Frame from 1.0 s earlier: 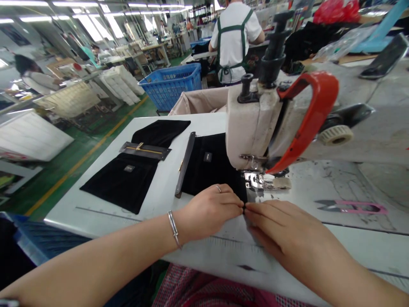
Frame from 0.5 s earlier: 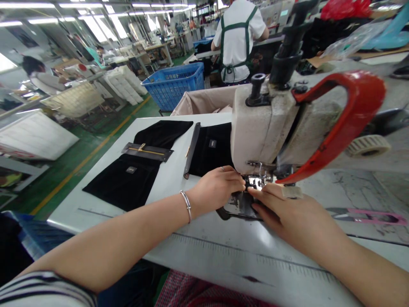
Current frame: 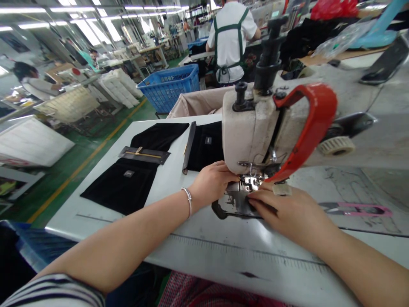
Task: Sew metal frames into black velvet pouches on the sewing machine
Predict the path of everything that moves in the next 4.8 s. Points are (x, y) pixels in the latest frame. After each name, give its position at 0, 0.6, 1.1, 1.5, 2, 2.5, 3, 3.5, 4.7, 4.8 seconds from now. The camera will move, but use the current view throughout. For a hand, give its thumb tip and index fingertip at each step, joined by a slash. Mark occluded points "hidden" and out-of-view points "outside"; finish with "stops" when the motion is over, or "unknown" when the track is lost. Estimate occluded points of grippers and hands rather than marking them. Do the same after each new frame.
black velvet pouch with zipper strip: (211, 148) (191, 197) (214, 254) (207, 238) (211, 239) (210, 237) (210, 213) (209, 213) (206, 167) (205, 167)
left hand: (231, 178)/(240, 181) (212, 250)/(227, 228) (240, 212)/(249, 197) (234, 207)/(251, 197) (239, 205)/(246, 203) (245, 206)/(244, 207) (259, 273)/(259, 237) (252, 266)/(261, 241) (241, 202)/(247, 193) (241, 201)/(247, 193)
right hand: (257, 200)/(250, 196) (267, 190)/(267, 188) (260, 216)/(245, 212) (260, 221)/(250, 219) (258, 226)/(249, 227) (259, 224)/(251, 227) (279, 255)/(289, 270) (285, 257)/(291, 274) (263, 207)/(247, 193) (262, 206)/(247, 193)

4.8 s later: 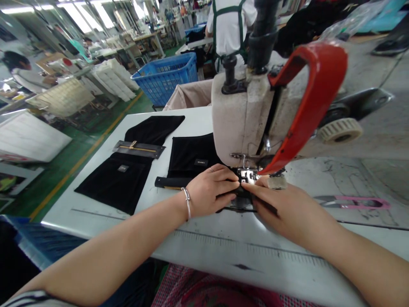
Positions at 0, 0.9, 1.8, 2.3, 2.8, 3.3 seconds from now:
black velvet pouch with zipper strip: (200, 160) (200, 150) (197, 158) stops
left hand: (236, 195)/(242, 186) (232, 187)/(236, 188) (235, 183)/(240, 185) (234, 178)/(239, 180) stops
right hand: (257, 200)/(242, 187) (259, 188)/(270, 195) (252, 193)/(242, 189) (252, 186)/(245, 184) (251, 186)/(245, 185) (252, 184)/(241, 184)

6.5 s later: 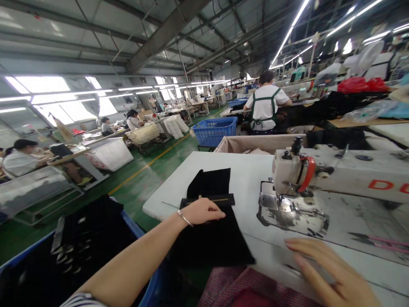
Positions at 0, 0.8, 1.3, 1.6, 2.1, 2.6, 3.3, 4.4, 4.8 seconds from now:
black velvet pouch with zipper strip: (210, 217) (245, 246) (246, 259) (246, 261) (245, 256) (242, 263) (233, 245) (238, 231) (240, 232)
left hand: (218, 213)/(218, 208) (250, 239)/(251, 227) (252, 246)/(249, 247) (251, 246)/(249, 252) (253, 257)/(257, 257) (256, 251)/(255, 253) (259, 208)/(257, 209) (275, 206)/(283, 204) (277, 209)/(283, 205)

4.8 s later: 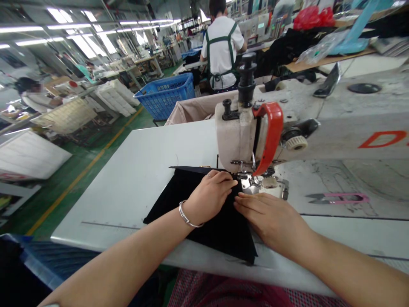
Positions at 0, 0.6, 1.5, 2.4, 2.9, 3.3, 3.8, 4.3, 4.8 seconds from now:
black velvet pouch with zipper strip: (206, 213) (204, 210) (207, 209) (211, 207) (212, 206) (211, 205) (208, 205) (208, 205) (203, 208)
left hand: (232, 193)/(239, 184) (115, 215)/(134, 190) (217, 225)/(222, 225) (214, 221)/(218, 219) (214, 221)/(218, 219) (222, 232)/(234, 235) (234, 242)/(242, 241) (239, 251)/(246, 243) (243, 210)/(250, 197)
right hand: (249, 214)/(233, 205) (255, 231)/(235, 227) (275, 192)/(273, 194) (267, 260)/(255, 258) (268, 261)/(255, 256) (262, 268)/(249, 261) (265, 264)/(250, 260) (269, 257)/(255, 258) (262, 259)/(243, 248)

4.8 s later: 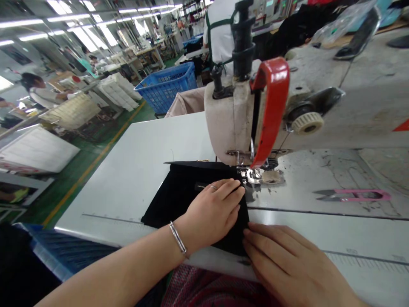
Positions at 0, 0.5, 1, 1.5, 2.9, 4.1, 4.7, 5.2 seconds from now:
black velvet pouch with zipper strip: (199, 203) (200, 190) (202, 190) (205, 191) (201, 170) (195, 151) (185, 163) (217, 249)
left hand: (242, 206)/(250, 193) (243, 223)/(248, 195) (222, 215)/(237, 209) (237, 236)/(253, 229) (233, 205)/(241, 206) (232, 170)/(237, 172) (221, 175)/(233, 175) (229, 190)/(242, 188)
right hand: (261, 260)/(241, 246) (254, 237)/(241, 227) (264, 243)/(249, 234) (267, 250)/(252, 246) (252, 223)/(241, 214) (251, 194)/(245, 186) (267, 189)/(266, 188) (257, 207)/(241, 201)

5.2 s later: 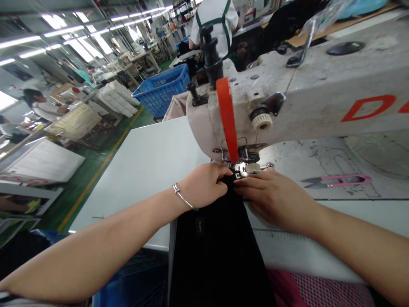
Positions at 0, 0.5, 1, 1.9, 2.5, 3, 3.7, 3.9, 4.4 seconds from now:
black velvet pouch with zipper strip: (214, 239) (215, 235) (211, 233) (210, 226) (210, 229) (210, 227) (206, 217) (205, 206) (204, 183)
left hand: (223, 186)/(235, 182) (237, 196)/(235, 184) (189, 265)/(192, 231) (164, 261)/(160, 245) outside/(253, 302) outside/(249, 303) (238, 291)/(244, 292) (236, 272)/(242, 270) (232, 236)/(241, 235)
right hand: (250, 199)/(235, 194) (244, 207)/(239, 200) (257, 290)/(238, 279) (239, 297)/(240, 297) (245, 305)/outside outside outside/(244, 302) (261, 291)/(241, 277) (255, 244)/(239, 235)

